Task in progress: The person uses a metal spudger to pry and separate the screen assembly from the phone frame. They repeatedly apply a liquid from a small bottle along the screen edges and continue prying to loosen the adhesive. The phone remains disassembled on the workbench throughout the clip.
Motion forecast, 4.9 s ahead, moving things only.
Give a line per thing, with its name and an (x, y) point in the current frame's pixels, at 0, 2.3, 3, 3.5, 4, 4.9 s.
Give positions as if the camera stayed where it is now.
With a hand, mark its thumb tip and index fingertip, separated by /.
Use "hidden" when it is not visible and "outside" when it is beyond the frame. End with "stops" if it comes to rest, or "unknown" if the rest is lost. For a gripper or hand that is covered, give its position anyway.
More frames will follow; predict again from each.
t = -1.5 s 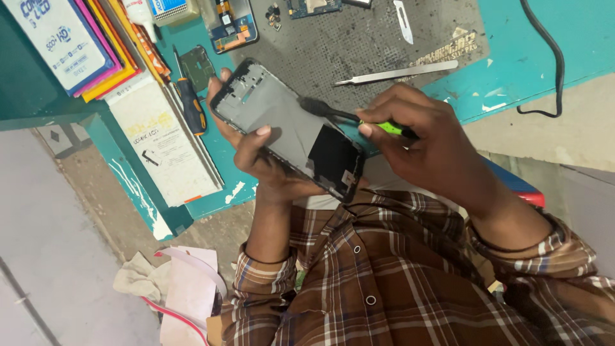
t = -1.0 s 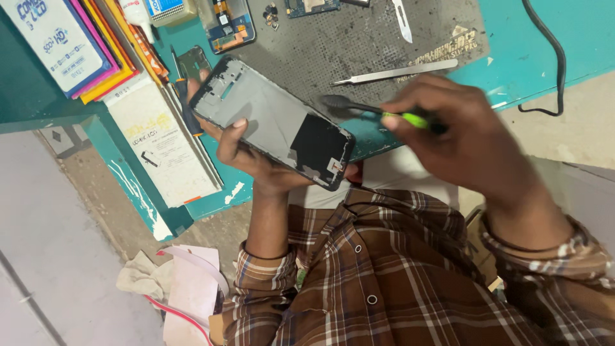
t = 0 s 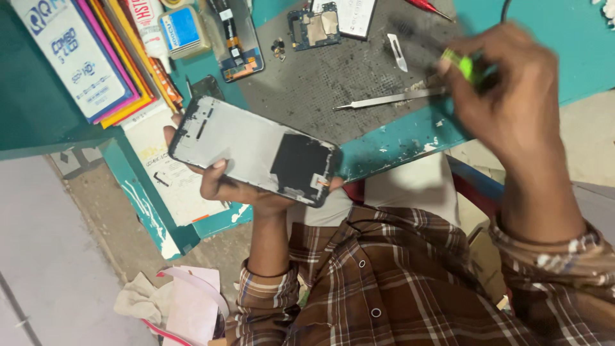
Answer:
phone frame with grey inner plate: (254, 151) (265, 153) (252, 162) (249, 161) (270, 137) (284, 141)
green and black toothbrush: (459, 62) (436, 51) stops
black bottle: hidden outside outside outside (487, 45) (468, 133)
left hand: (340, 170)/(229, 150) (248, 196)/(276, 112) (219, 201)/(265, 117) (223, 198)/(265, 115) (243, 157)/(282, 106) (254, 182)/(303, 99)
right hand: (451, 71)/(455, 61) outside outside outside (447, 69)/(523, 16) (458, 144)/(445, 152)

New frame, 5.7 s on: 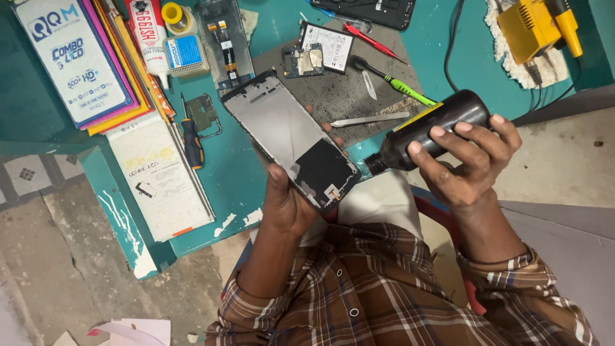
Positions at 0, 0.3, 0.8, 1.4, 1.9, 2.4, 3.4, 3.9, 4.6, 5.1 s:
phone frame with grey inner plate: (290, 139) (293, 141) (282, 144) (274, 140) (297, 131) (285, 120) (283, 123) stops
black bottle: (430, 132) (430, 129) (479, 17) outside outside hidden hidden hidden hidden hidden
slim metal spudger: (369, 119) (369, 119) (369, 119) (369, 119) (369, 119) (369, 119) (368, 113) (363, 113) (381, 128) (383, 117)
left hand: (271, 171)/(306, 111) (275, 172)/(310, 112) (272, 174)/(295, 119) (280, 156)/(278, 126) (311, 157)/(241, 105) (332, 166)/(293, 114) (331, 166)/(287, 113) (332, 167)/(290, 115) (333, 164)/(290, 116) (331, 164)/(284, 117)
right hand: (411, 153)/(408, 156) (412, 151)/(407, 154) (442, 24)/outside (367, 125)/(371, 106) (324, 167)/(327, 160) (339, 149)/(340, 135) (365, 130)/(347, 102) (355, 127)/(338, 97) (382, 138)/(368, 114) (371, 128)/(350, 104)

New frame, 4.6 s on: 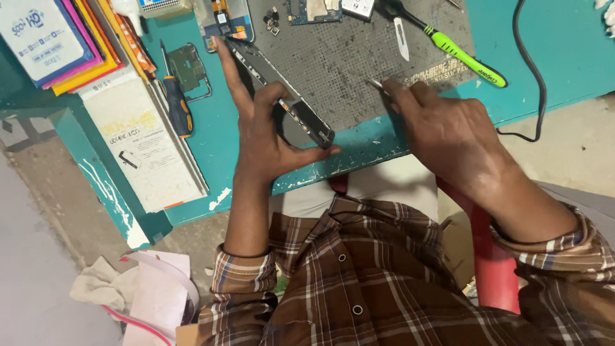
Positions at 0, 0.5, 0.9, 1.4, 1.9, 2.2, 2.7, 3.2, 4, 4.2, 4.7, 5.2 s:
slim metal spudger: (408, 101) (415, 88) (402, 92) (395, 99) (397, 100) (394, 101) (395, 104) (391, 99) stops
left hand: (340, 148)/(289, 84) (339, 144)/(282, 85) (336, 139)/(279, 85) (334, 133)/(278, 84) (334, 131)/(277, 85) (329, 126)/(278, 84) (331, 127)/(278, 85) stops
right hand: (408, 115)/(395, 80) (396, 102)/(371, 69) (376, 120)/(356, 101) (370, 127)/(347, 114) (367, 129)/(349, 115) (361, 124)/(349, 110) (362, 132)/(342, 118) (358, 127)/(342, 117) (354, 124)/(340, 114) (354, 125)/(339, 115) (353, 123)/(340, 114) (347, 120)/(337, 113)

